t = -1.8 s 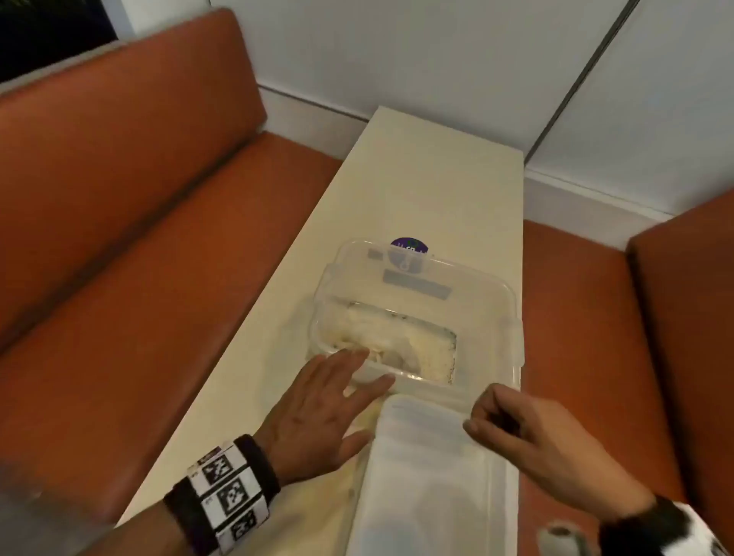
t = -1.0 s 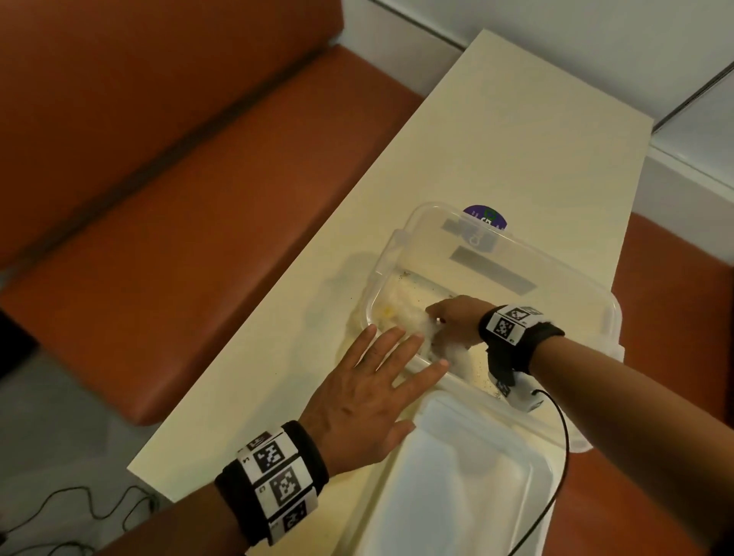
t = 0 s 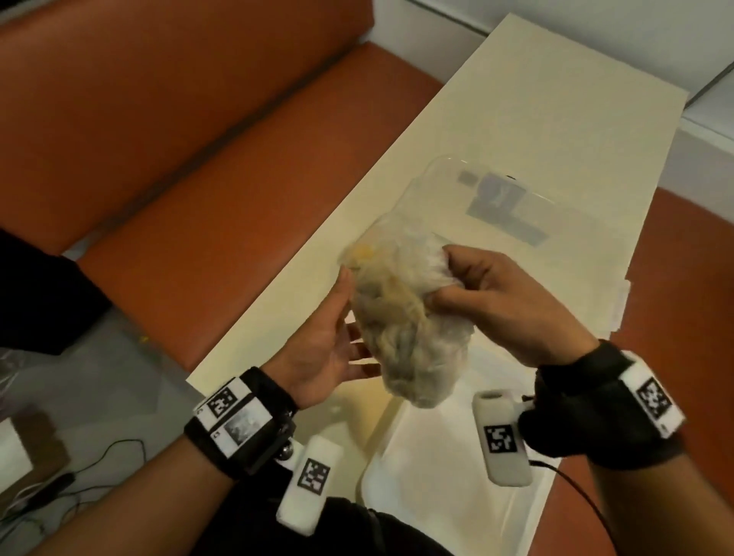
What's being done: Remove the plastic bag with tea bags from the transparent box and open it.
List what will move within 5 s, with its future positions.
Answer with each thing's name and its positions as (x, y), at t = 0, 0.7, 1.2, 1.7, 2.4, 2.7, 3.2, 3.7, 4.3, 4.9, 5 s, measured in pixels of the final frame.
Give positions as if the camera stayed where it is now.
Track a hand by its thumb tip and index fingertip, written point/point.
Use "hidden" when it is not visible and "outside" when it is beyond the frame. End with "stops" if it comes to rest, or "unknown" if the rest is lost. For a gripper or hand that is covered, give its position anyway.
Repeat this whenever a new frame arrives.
clear plastic bag of tea bags: (407, 310) (328, 392) (318, 408) (333, 398) (343, 404) (337, 398) (345, 406) (337, 390) (344, 396) stops
left hand: (350, 271)/(388, 290) (322, 369)/(315, 346) (343, 371)/(335, 358) (326, 353)/(333, 355) (329, 370)/(335, 369) (310, 348)/(312, 333) (330, 334)/(341, 335) (315, 340)/(349, 349) (341, 354)/(339, 367) (320, 322)/(338, 339) (333, 337)/(337, 353)
right hand: (431, 300)/(429, 294) (334, 389)/(357, 369) (346, 388)/(337, 378) (372, 360)/(368, 369) (352, 367)/(353, 368) (372, 372)/(374, 381) (372, 372)/(383, 395) (401, 366)/(389, 372) (402, 353)/(381, 356) (379, 356)/(378, 375) (388, 351)/(385, 366)

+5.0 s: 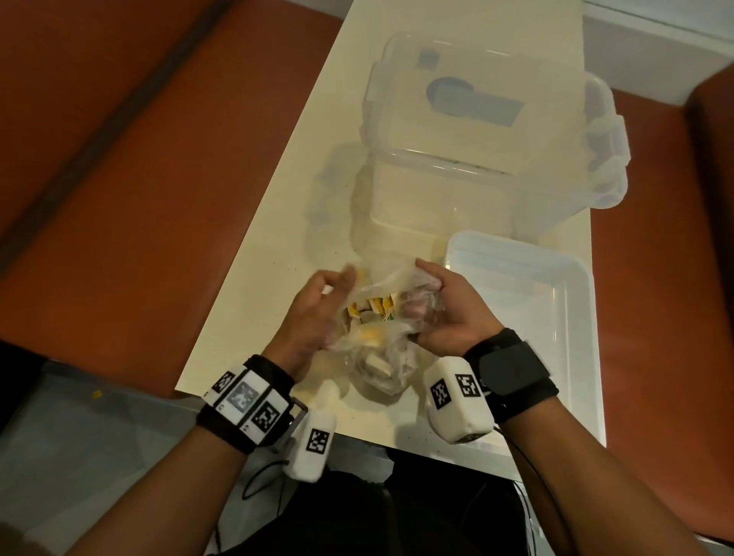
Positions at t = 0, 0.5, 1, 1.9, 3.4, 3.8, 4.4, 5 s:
clear plastic bag of tea bags: (380, 330) (373, 322) (389, 324) (392, 319) (400, 332) (384, 334) (385, 322) (381, 325)
left hand: (345, 263)/(351, 288) (318, 261)/(356, 271) (361, 276)/(360, 295) (375, 289)/(368, 265) (359, 268)/(366, 259) (361, 253)/(354, 275) (358, 279)/(344, 243) (347, 329)/(366, 293)
right hand: (409, 264)/(412, 279) (407, 277)/(410, 283) (409, 258)/(399, 273) (385, 245)/(387, 289) (412, 265)/(416, 272) (403, 303)/(411, 279) (406, 283)/(418, 266) (406, 335)/(415, 319)

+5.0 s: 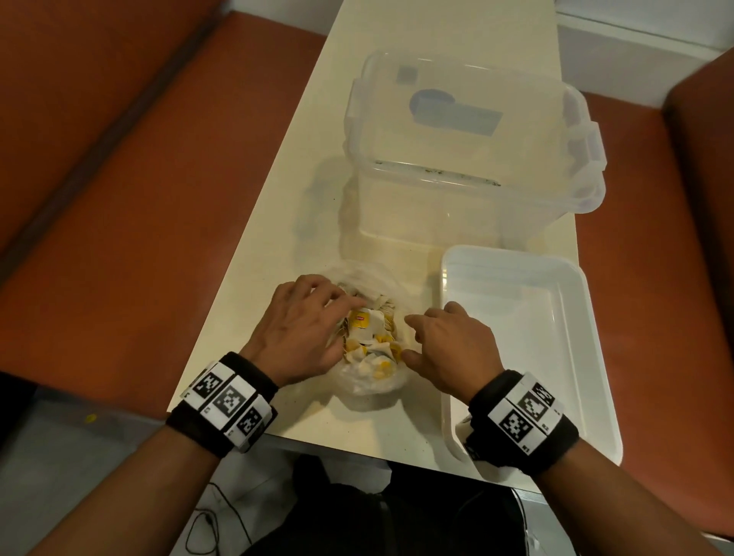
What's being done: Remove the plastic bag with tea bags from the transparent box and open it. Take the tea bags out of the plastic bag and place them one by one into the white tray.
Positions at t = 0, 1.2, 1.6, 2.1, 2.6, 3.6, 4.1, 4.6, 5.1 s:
clear plastic bag of tea bags: (369, 338) (389, 296) stops
tea bag with yellow tag: hidden (360, 303) (385, 313) (413, 320) (409, 312) (503, 305) (477, 304) (473, 286) (472, 282)
tea bag with yellow tag: hidden hidden hidden hidden (354, 304) (456, 310) (458, 320) (451, 301) (447, 295)
left hand: (339, 343)/(356, 305) (358, 304)/(352, 302) (373, 306)/(375, 286) (371, 354)/(369, 339) (355, 288)/(355, 288) (462, 308)/(471, 298) (491, 291)/(486, 305) (484, 271)/(474, 285) (480, 280)/(473, 289)
right hand: (398, 346)/(406, 329) (409, 321)/(418, 306) (385, 317)/(393, 313) (412, 321)/(419, 323) (410, 314)/(417, 316) (516, 295)/(504, 295) (509, 309)/(497, 275) (480, 325)/(480, 299) (521, 288)/(515, 285)

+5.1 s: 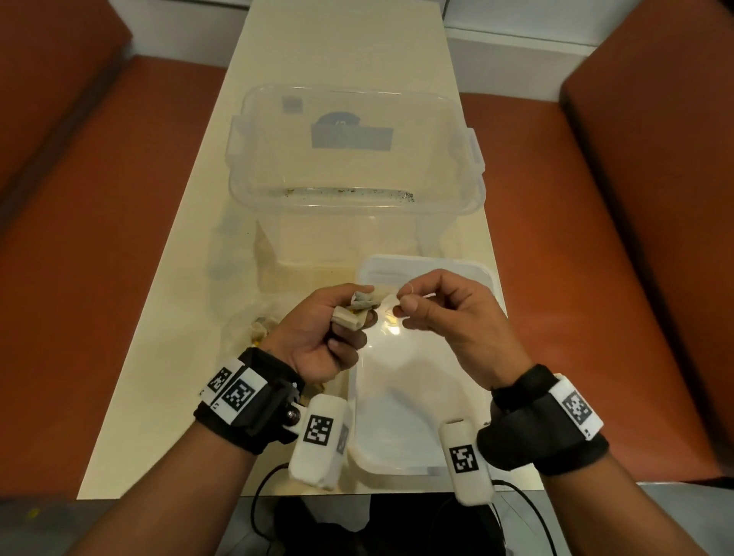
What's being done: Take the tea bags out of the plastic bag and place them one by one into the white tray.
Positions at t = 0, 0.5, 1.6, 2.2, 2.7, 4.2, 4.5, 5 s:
tea bag with yellow tag: (367, 300) (399, 300) (390, 291) (375, 285) (373, 281) stops
tea bag with yellow tag: (347, 318) (371, 343) (359, 336) hidden hidden (377, 318) (381, 309) (371, 290)
tea bag with yellow tag: hidden hidden hidden hidden hidden (344, 306) (334, 323) (339, 336)
left hand: (377, 296)/(372, 306) (389, 295)/(386, 333) (377, 293)/(377, 329) (359, 337)/(347, 355) (356, 337)/(345, 357) (379, 310)/(367, 305) (338, 332)/(354, 317) (345, 344)/(356, 326)
right hand: (409, 299)/(405, 297) (415, 275)/(412, 276) (397, 284)/(395, 269) (380, 277)/(383, 276) (383, 281)/(395, 285) (387, 310)/(384, 314) (387, 303)/(389, 307) (376, 290)/(377, 293)

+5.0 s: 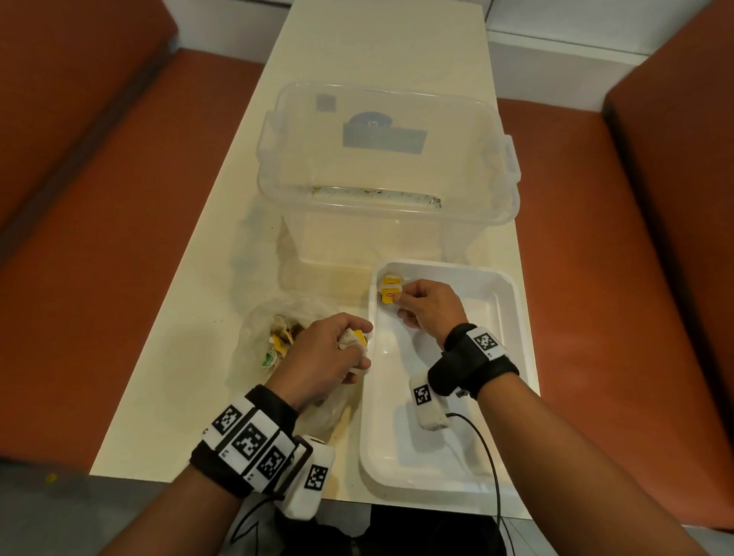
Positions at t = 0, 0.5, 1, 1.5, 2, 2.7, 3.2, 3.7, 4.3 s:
tea bag with yellow tag: (354, 339) (353, 338) (350, 335) (362, 324) (376, 325) (391, 315) (404, 320) (389, 311) (386, 311)
left hand: (360, 349)/(372, 331) (355, 347)/(371, 328) (354, 342)/(370, 325) (365, 326)/(366, 305) (375, 325)/(379, 297) (382, 321)/(390, 298) (375, 333)/(368, 332) (345, 348)/(343, 347) (334, 351)/(332, 350)
right hand: (395, 296)/(397, 299) (399, 302)/(402, 304) (393, 296)/(403, 296) (393, 295)/(414, 294) (395, 312)/(391, 317) (400, 314)/(398, 316) (403, 319)/(405, 316) (390, 314)/(406, 298) (389, 314)/(407, 295)

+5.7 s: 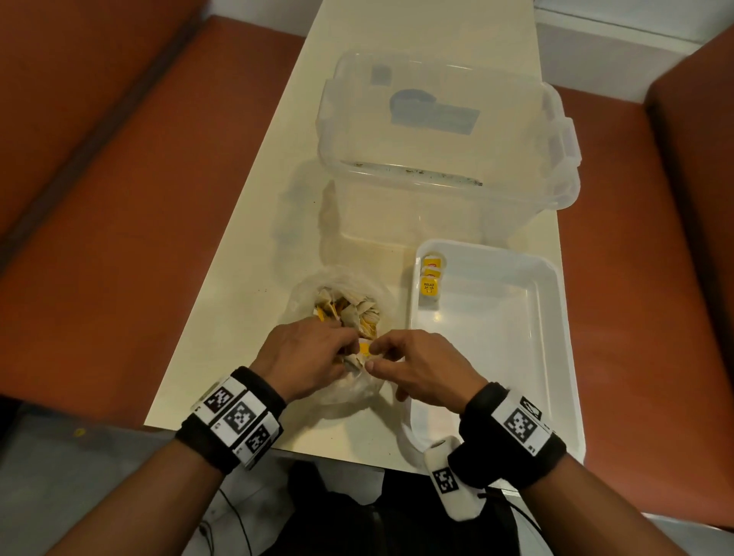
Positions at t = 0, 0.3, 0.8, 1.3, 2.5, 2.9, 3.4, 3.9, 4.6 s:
plain white tea bag: hidden (341, 343) (319, 300) (381, 350) (484, 318) (477, 329) (437, 315) (432, 307) (432, 305)
tea bag with yellow tag: hidden hidden (313, 323) (349, 366) (390, 345) (415, 335) (401, 367) (394, 367) (397, 339)
left hand: (354, 362)/(356, 344) (342, 346)/(332, 332) (320, 300)/(330, 284) (386, 324)/(404, 342) (420, 306)/(435, 308) (454, 326)/(446, 327) (417, 340)/(425, 339) (411, 343)/(418, 334) (403, 344)/(412, 302)
right hand: (367, 360)/(367, 351) (367, 359)/(368, 351) (367, 349)/(368, 337) (394, 316)/(385, 313) (471, 317)/(477, 294) (463, 329)/(461, 316) (433, 312)/(430, 308) (427, 305)/(447, 294) (443, 291)/(459, 294)

